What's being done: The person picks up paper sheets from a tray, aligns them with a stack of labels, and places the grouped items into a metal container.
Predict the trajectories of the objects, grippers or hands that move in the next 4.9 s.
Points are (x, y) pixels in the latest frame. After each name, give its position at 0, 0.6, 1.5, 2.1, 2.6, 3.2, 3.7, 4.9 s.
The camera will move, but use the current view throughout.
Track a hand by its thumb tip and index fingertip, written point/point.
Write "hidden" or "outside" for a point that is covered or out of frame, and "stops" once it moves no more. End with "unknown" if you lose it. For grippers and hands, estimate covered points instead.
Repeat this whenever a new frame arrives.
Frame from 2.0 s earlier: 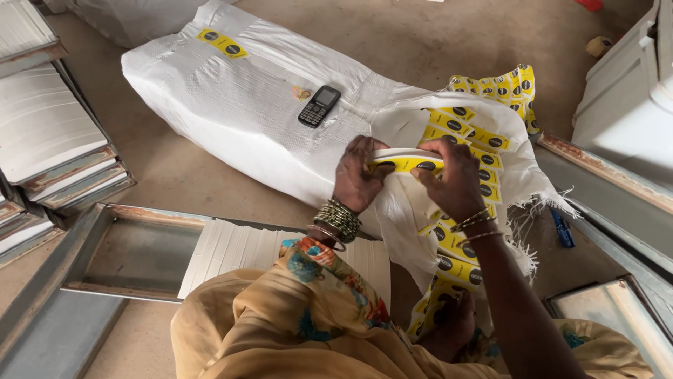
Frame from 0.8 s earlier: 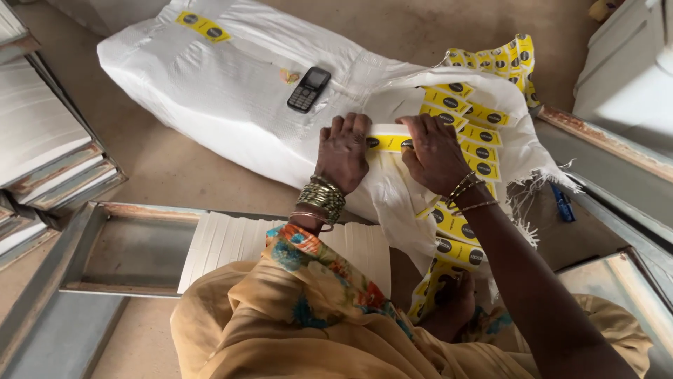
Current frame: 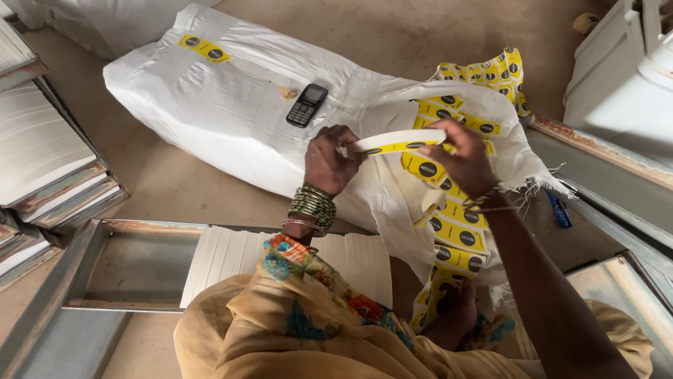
stack of yellow and white paper labels: (397, 141) (350, 167) (203, 244) (203, 241) hidden hidden hidden hidden
left hand: (362, 154)/(355, 147) (330, 186)/(323, 170) (211, 223)/(197, 242) (106, 186)/(110, 184) (336, 83)/(341, 84) (586, 139)/(580, 134) (489, 146)/(483, 119) (496, 136)/(486, 118)
right hand: (421, 151)/(423, 134) (402, 185)/(400, 157) (437, 235)/(432, 236) (427, 246)/(422, 243) (505, 215)/(499, 212) (483, 172)/(482, 163) (478, 164)/(481, 165) (462, 147)/(463, 160)

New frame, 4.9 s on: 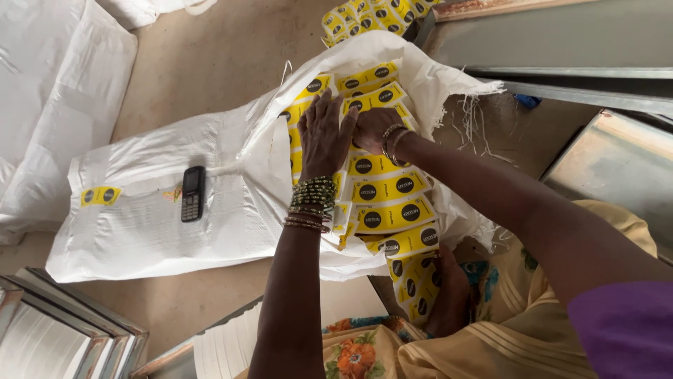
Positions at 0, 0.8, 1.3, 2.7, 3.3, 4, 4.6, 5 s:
left hand: (354, 114)/(339, 96) (399, 186)/(363, 168) (406, 193)/(365, 170) (385, 203)/(371, 198) (384, 203)/(371, 193) (382, 202)/(373, 195) (385, 200)/(379, 191) (375, 186)/(336, 165)
right hand: (350, 128)/(363, 136) (337, 135)/(357, 136) (350, 131)/(355, 124) (367, 154)/(370, 129) (366, 153)/(362, 132) (368, 156)/(371, 131) (359, 142)/(366, 130) (338, 146)/(346, 139)

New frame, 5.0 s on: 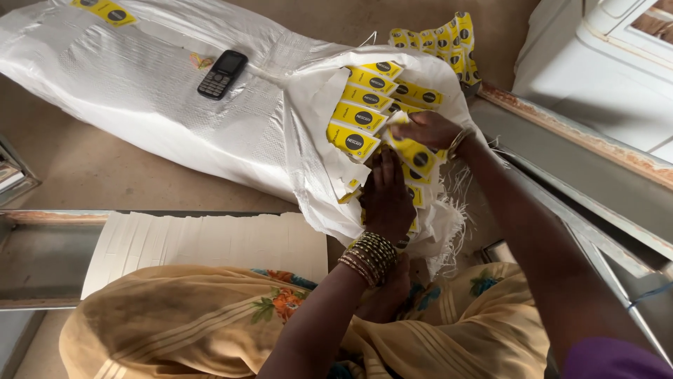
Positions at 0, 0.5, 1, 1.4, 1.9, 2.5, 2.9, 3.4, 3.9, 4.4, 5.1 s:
stack of yellow and white paper labels: (410, 145) (397, 134) (400, 129) (406, 126) (591, 88) (414, 238) (418, 268) (408, 274) (404, 160) (357, 122) (348, 131)
left hand: (405, 190)/(390, 151) (408, 190)/(390, 155) (407, 191)/(391, 157) (408, 191)/(392, 160) (416, 201)/(399, 169) (421, 256)/(420, 248) (395, 254)/(399, 251) (376, 273)/(389, 273) (365, 176)/(369, 151) (342, 134)/(325, 97) (324, 140)/(328, 113)
right hand: (394, 140)/(395, 139) (393, 107)/(395, 112) (411, 98)/(411, 123) (389, 127)/(393, 120) (586, 65)/(595, 69) (451, 185)/(427, 212) (431, 252)/(421, 238) (425, 268)/(414, 258) (398, 193)/(441, 132) (379, 137)/(385, 104) (369, 145)/(359, 101)

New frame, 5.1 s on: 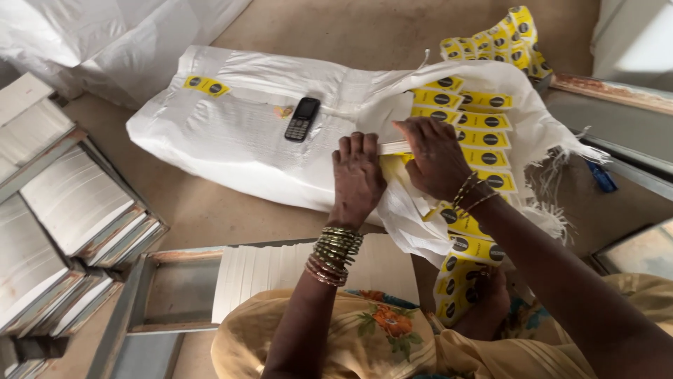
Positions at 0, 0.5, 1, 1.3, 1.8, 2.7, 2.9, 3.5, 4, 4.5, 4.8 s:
stack of yellow and white paper labels: (393, 151) (392, 139) (389, 139) (397, 138) (383, 141) (399, 161) (370, 210) (215, 268) (214, 272) (219, 268) hidden
left hand: (372, 162)/(373, 138) (382, 156)/(373, 140) (371, 151)/(362, 133) (396, 144)/(388, 122) (357, 155)/(355, 134) (381, 188)/(373, 162) (368, 228)/(356, 199) (215, 260)/(199, 264) (223, 258)/(216, 261) (239, 251)/(205, 238) (238, 258)/(219, 227)
right hand: (414, 160)/(399, 123) (406, 146)/(396, 115) (411, 151)/(403, 120) (401, 156)/(397, 125) (407, 146)/(396, 114) (421, 160)/(408, 147) (387, 207)/(370, 197) (416, 252)/(410, 227) (428, 257)/(424, 241) (427, 259)/(420, 242) (418, 261)/(414, 245)

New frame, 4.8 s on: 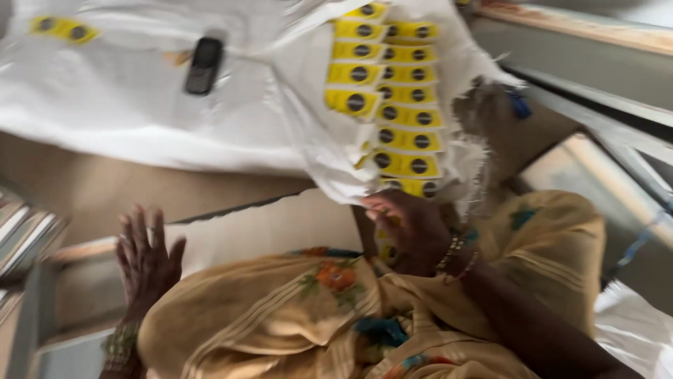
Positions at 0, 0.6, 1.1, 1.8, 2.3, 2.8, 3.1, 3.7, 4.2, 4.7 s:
left hand: (186, 241)/(155, 212) (325, 142)/(327, 127) (405, 200)/(409, 181) (402, 206)/(404, 193) (400, 212)/(398, 202) (398, 217)/(399, 203) (401, 216)/(400, 207) (388, 121)/(379, 114) (387, 95)/(377, 65) (381, 98)/(373, 68)
right hand: (373, 212)/(368, 197) (448, 119)/(451, 113) (435, 160)/(436, 147) (454, 162)/(463, 160) (422, 161)/(422, 128) (407, 176)/(394, 140) (412, 161)/(400, 143) (400, 149)/(395, 118) (404, 142)/(397, 137) (410, 154)/(401, 128)

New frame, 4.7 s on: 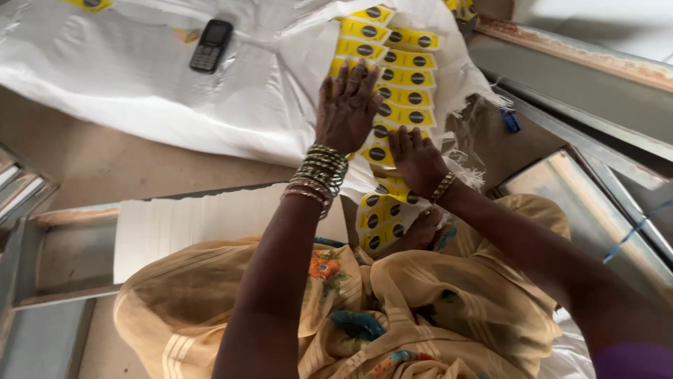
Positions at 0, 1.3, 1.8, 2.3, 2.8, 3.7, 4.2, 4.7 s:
thick stack of yellow and white paper labels: hidden (482, 181) (465, 244) (466, 282) (503, 174) (428, 196) (518, 333) (435, 168)
thin stack of white-backed paper labels: hidden hidden hidden (406, 300) (295, 150) (307, 98) stops
left hand: (377, 99)/(372, 69) (392, 167)/(412, 162) (400, 249)/(390, 214) (397, 279)/(414, 257) (302, 140)/(297, 147) (422, 214)/(414, 197) (529, 378)/(525, 361) (392, 212)/(373, 170)
right hand: (399, 157)/(392, 131) (493, 203)/(484, 176) (452, 252)/(447, 229) (473, 262)/(447, 245) (501, 201)/(493, 175) (426, 223)/(417, 205) (418, 217)/(415, 192) (425, 198)/(427, 157)

